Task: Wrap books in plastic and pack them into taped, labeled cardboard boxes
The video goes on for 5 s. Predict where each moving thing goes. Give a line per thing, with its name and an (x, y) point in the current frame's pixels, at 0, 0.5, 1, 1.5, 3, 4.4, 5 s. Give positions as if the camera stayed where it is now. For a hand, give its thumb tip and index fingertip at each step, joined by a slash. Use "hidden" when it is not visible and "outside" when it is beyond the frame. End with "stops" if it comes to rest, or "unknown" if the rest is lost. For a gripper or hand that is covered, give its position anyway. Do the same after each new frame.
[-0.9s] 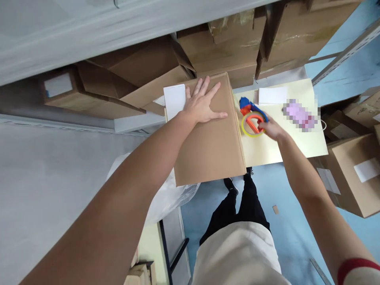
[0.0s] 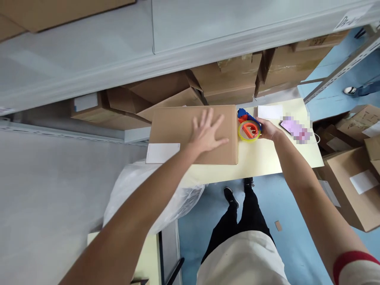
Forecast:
taped cardboard box: (193, 136) (193, 137) (192, 135) (190, 138) (190, 138) (199, 143) (194, 131)
blue and orange tape dispenser: (249, 127) (258, 155) (254, 174) (282, 134) outside stops
left hand: (227, 139)/(219, 113) (240, 141)/(235, 117) (242, 139)/(236, 114) (220, 111)/(221, 109) outside (160, 139)/(155, 141) (231, 110)/(228, 96)
right hand: (252, 123)/(250, 122) (262, 159)/(255, 140) (261, 177)/(242, 168) (300, 147)/(289, 114) (226, 22)/outside (235, 131)/(243, 127) (248, 115)/(247, 114)

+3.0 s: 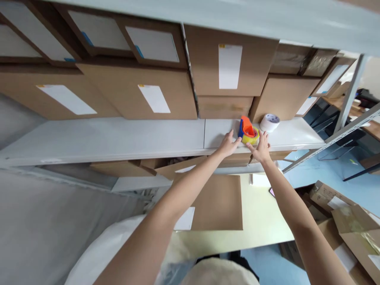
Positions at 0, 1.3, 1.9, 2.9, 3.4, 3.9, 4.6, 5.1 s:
left hand: (240, 140)/(236, 133) (186, 203)/(177, 203) (243, 185)/(241, 174) (260, 173)/(258, 176) (261, 179)/(260, 176) (263, 178)/(258, 170) (252, 169)/(251, 167) (261, 173)/(261, 175)
right hand: (246, 145)/(256, 134) (244, 199)/(248, 195) (251, 186)/(249, 183) (260, 180)/(261, 185) (262, 181)/(263, 184) (269, 179)/(263, 180) (259, 173)/(257, 167) (261, 172)/(257, 174)

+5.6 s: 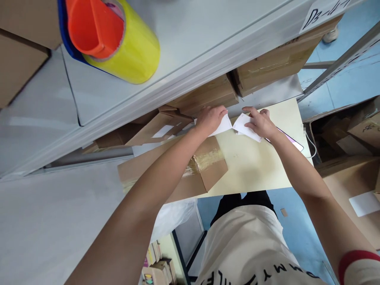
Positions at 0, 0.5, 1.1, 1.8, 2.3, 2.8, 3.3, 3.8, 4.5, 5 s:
folded stack of white labels: (248, 127) (246, 132) (244, 138) stops
white shipping label: (220, 125) (226, 127) (128, 271) outside (96, 278) (56, 269) (34, 258) (61, 233) outside (48, 264)
left hand: (226, 111)/(227, 117) (228, 121)/(225, 116) outside/(138, 253) outside outside/(123, 276) outside/(78, 279) (44, 280)/(54, 280) (45, 219)/(43, 225) (53, 284)/outside outside/(42, 262)
right hand: (245, 123)/(241, 110) (233, 131)/(241, 106) (142, 268)/(133, 266) outside outside/(115, 278) (65, 284)/(73, 275) (45, 279)/(62, 265) (38, 257)/(84, 234) outside/(49, 279) (70, 279)/(105, 240)

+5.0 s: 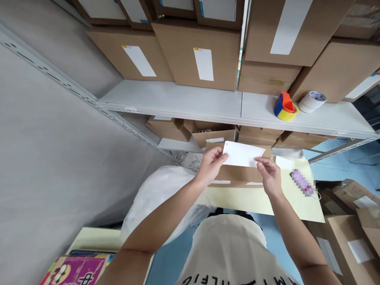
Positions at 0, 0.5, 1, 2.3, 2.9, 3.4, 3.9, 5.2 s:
taped cardboard box: (239, 166) (239, 166) (239, 166) (239, 166) (239, 166) (235, 163) (305, 182) outside
white shipping label: (243, 154) (242, 153) (240, 157) (239, 162) (237, 160) (238, 160) (323, 184) outside
left hand: (231, 152)/(228, 155) (228, 153)/(228, 153) (227, 159)/(222, 150) (222, 186)/(235, 170) (229, 182)/(237, 167) (208, 159)/(210, 156) (259, 164)/(254, 157) outside
right hand: (258, 163)/(256, 161) (253, 155)/(251, 156) (250, 159)/(248, 162) (252, 184)/(245, 170) (244, 179)/(240, 166) (269, 165)/(273, 162) (349, 202)/(345, 193) outside

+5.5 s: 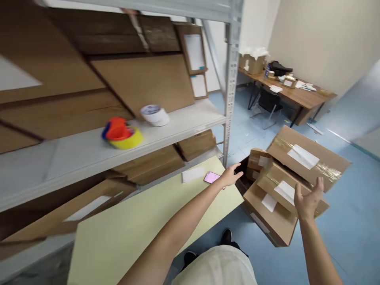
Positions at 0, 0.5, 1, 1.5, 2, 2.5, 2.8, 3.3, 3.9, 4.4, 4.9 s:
tan book with colorful semicircles: hidden hidden hidden hidden hidden hidden hidden hidden outside (106, 270) (114, 259)
left hand: (242, 173)/(241, 164) outside outside unknown
right hand: (297, 183)/(318, 176) (127, 260)/(133, 235) outside outside unknown

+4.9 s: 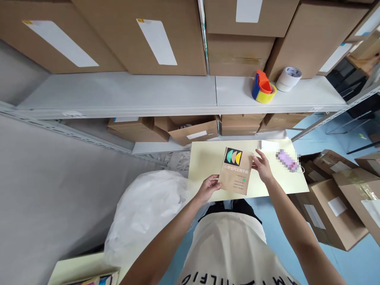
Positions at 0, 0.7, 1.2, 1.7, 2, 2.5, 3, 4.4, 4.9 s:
tan book with colorful semicircles: (236, 170) (244, 168) (251, 166) (249, 165) (253, 163) (255, 166) (258, 158) (206, 160) hidden
left hand: (223, 184)/(221, 178) (227, 179)/(223, 175) (234, 180)/(233, 174) (231, 174)/(230, 173) (236, 177)/(237, 176) (235, 179)/(232, 176) (239, 174)/(236, 166) (202, 171)/(200, 165) unknown
right hand: (253, 156)/(253, 151) (262, 156)/(257, 153) (262, 153)/(259, 150) (266, 155)/(260, 148) (267, 148)/(264, 145) (270, 149)/(265, 144) (265, 148)/(262, 146) (214, 164)/(215, 160) unknown

